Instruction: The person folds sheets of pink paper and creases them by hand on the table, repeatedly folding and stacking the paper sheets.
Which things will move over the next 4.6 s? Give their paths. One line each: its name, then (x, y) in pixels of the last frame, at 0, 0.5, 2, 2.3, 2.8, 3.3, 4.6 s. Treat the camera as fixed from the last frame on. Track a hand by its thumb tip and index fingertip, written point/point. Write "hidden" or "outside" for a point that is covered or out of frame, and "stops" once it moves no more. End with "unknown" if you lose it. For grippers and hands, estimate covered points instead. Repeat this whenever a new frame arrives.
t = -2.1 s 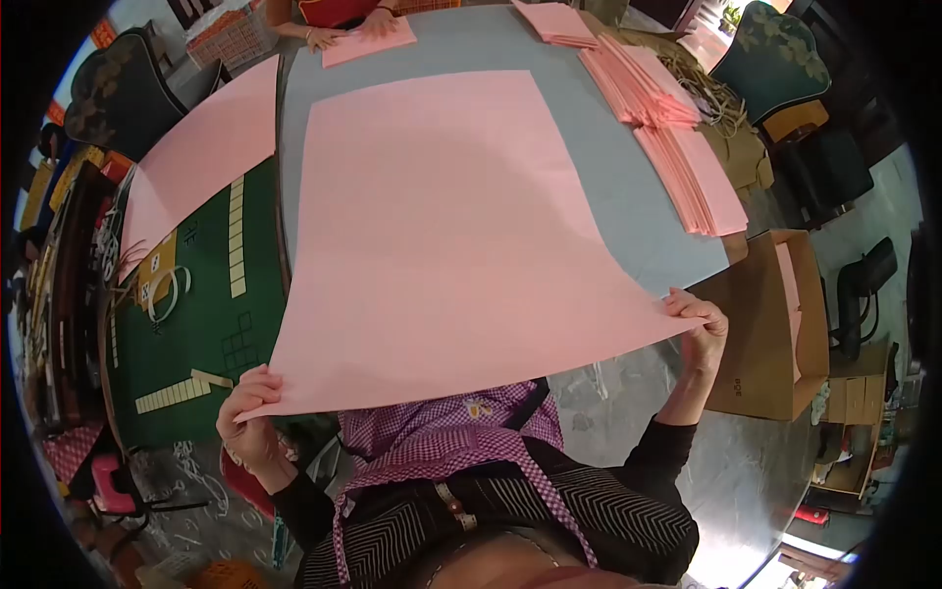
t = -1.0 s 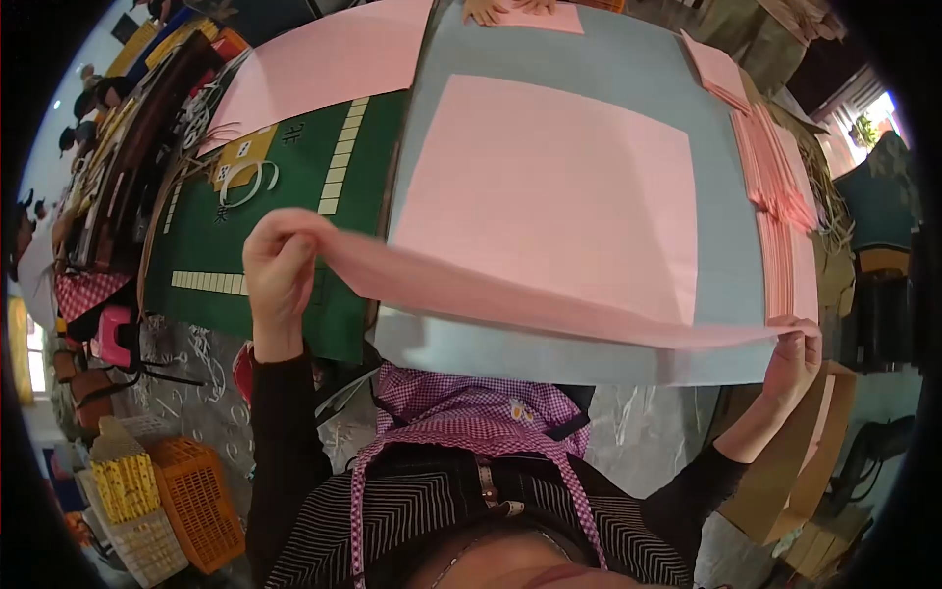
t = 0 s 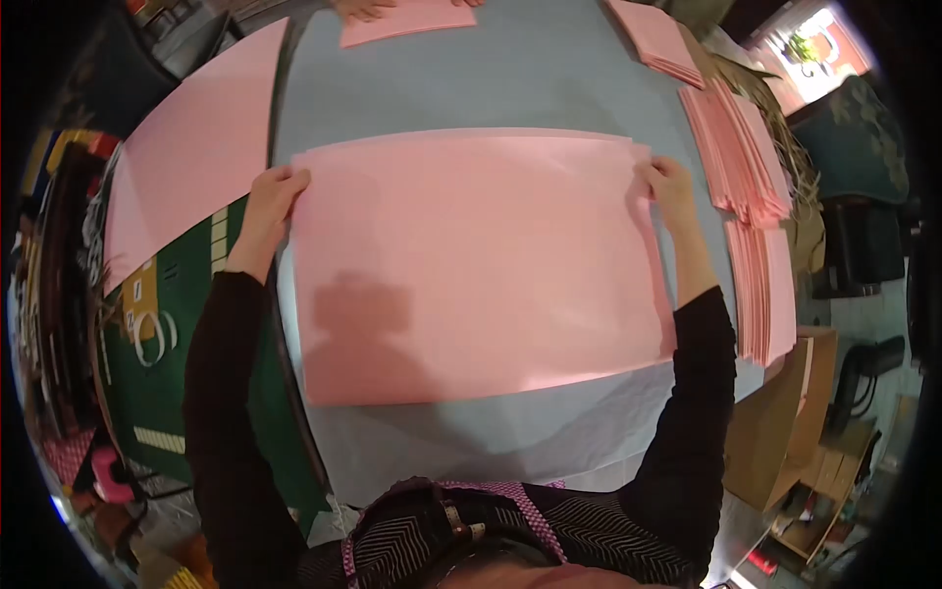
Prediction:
large pink paper sheet: (478, 262) (479, 259) (450, 256) (451, 255) (453, 253) (473, 257) (443, 252)
right hand: (641, 164)/(641, 169) (635, 157)/(638, 164) (633, 150)/(641, 154) (633, 151)/(639, 155) (634, 149)/(641, 153) (632, 150)/(639, 155) (471, 132)/(472, 122)

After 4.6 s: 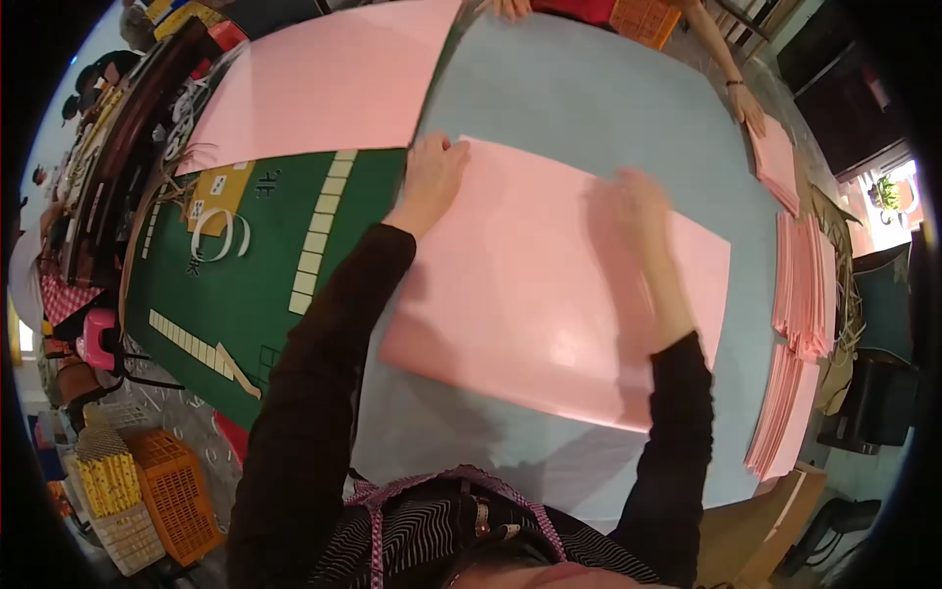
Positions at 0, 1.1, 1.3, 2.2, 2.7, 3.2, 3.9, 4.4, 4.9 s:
left hand: (465, 157)/(465, 148) (463, 158)/(463, 151) (464, 158)/(464, 148) (464, 157)/(463, 147) (463, 157)/(460, 146) (470, 143)/(457, 141) (658, 326)/(658, 273) (598, 240)/(584, 190) (509, 182)/(488, 140)
right hand: (621, 191)/(623, 182) (661, 235)/(676, 213) (685, 247)/(700, 227) (709, 261)/(727, 248) unknown

